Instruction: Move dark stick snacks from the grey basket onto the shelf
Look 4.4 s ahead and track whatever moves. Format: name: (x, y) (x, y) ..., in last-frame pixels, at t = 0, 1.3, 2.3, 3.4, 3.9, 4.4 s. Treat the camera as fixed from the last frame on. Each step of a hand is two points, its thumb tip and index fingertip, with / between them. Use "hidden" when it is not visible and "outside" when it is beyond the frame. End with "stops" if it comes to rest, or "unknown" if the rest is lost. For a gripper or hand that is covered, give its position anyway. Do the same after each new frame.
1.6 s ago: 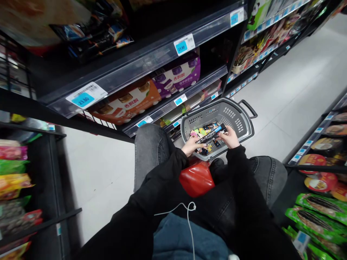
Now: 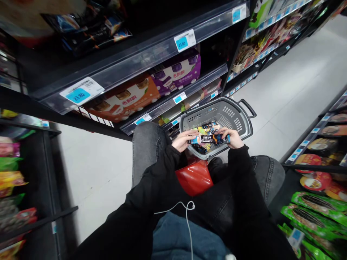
black and blue snack stick: (209, 139) (209, 145) (214, 134) hidden hidden hidden
black and blue snack stick: hidden hidden hidden hidden (72, 17) (142, 51)
left hand: (197, 137)/(198, 131) (207, 152)/(206, 148) (201, 141)/(204, 138) (179, 125)/(181, 122) (91, 40)/(83, 32) (127, 52)/(147, 65)
right hand: (219, 138)/(224, 138) (214, 135)/(214, 133) (222, 128)/(226, 129) unknown

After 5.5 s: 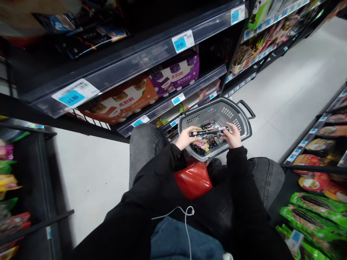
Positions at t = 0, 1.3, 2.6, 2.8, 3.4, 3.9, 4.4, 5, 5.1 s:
black and blue snack stick: (209, 132) (206, 134) (213, 136) (220, 137) (217, 136) hidden hidden hidden hidden
black and blue snack stick: hidden hidden hidden hidden (72, 27) outside (192, 101) (211, 131) (212, 131)
left hand: (202, 139)/(201, 130) (197, 133)/(195, 129) (205, 148)/(202, 148) (196, 144)/(192, 145) (86, 47)/(85, 40) outside/(77, 15) (194, 114)/(190, 115) (206, 139)/(208, 130) (206, 138)/(209, 130)
right hand: (222, 129)/(224, 124) (213, 138)/(215, 133) (226, 127)/(225, 129) (230, 131)/(229, 133) (221, 140)/(220, 143) (219, 137)/(219, 141) unknown

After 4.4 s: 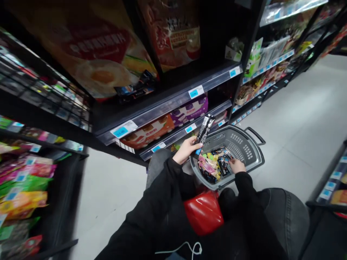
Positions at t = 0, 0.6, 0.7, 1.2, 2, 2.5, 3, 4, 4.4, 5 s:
black and blue snack stick: (203, 133) (221, 157) (222, 157) (222, 158) (222, 164) (218, 169) (222, 164) (210, 153) (219, 159) (224, 162)
left hand: (204, 143)/(202, 143) (217, 164)/(218, 156) (217, 163)/(219, 156) (216, 162)/(218, 158) (216, 164)/(218, 162) (218, 167)/(219, 165) (208, 170)/(215, 161) (212, 158)/(212, 151) (216, 165)/(219, 157) (216, 171)/(219, 163)

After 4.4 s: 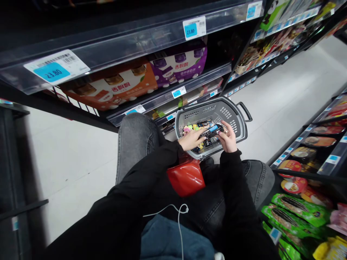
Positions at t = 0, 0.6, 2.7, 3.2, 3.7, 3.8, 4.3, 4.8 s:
black and blue snack stick: hidden hidden (168, 30) (210, 133) (209, 133) (209, 133) (208, 130) (210, 132)
left hand: (205, 138)/(208, 130) (203, 144)/(207, 137) (165, 48)/(167, 55) (205, 140)/(206, 139) (204, 142)/(205, 139) (202, 142)/(204, 133) (200, 129)/(198, 124) (201, 132)/(201, 128)
right hand: (217, 132)/(220, 122) (226, 129)/(229, 125) (213, 130)/(211, 130) (222, 128)/(219, 126) (221, 129)/(221, 128) (222, 128)/(222, 125) (221, 132)/(221, 130) (222, 130)/(225, 126)

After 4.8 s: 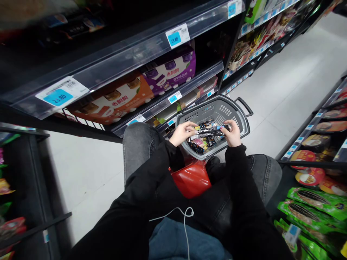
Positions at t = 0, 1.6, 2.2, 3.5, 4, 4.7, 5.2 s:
black and blue snack stick: (208, 131) (210, 127) (197, 131) (210, 138) hidden hidden hidden
black and blue snack stick: hidden hidden hidden (65, 18) outside (196, 112) (209, 128)
left hand: (198, 132)/(198, 128) (197, 128)/(200, 126) (180, 116)/(181, 125) (71, 30)/(54, 18) outside/(58, 3) (192, 122)/(190, 115) (200, 134)/(200, 131)
right hand: (220, 128)/(222, 123) (227, 124)/(225, 129) (209, 132)/(216, 141) (210, 140)/(211, 144) (210, 139)/(211, 141) (219, 123)/(214, 120) (218, 127)/(221, 120)

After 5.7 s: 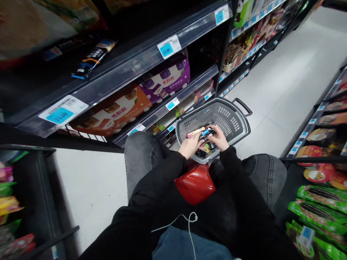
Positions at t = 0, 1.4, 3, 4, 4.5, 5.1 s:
black and blue snack stick: (205, 134) (213, 143) (210, 131) (214, 138) hidden hidden
black and blue snack stick: (94, 58) (94, 58) (94, 58) (82, 46) (144, 69) (204, 127)
left hand: (202, 141)/(201, 133) (202, 158)/(210, 145) (195, 130)/(195, 128) (85, 53)/(85, 51) (138, 85)/(151, 81) (205, 143)/(204, 135)
right hand: (206, 136)/(208, 128) (224, 126)/(222, 127) (225, 127)/(228, 129) (217, 139)/(217, 142) (216, 138)/(216, 140) (215, 128)/(213, 127)

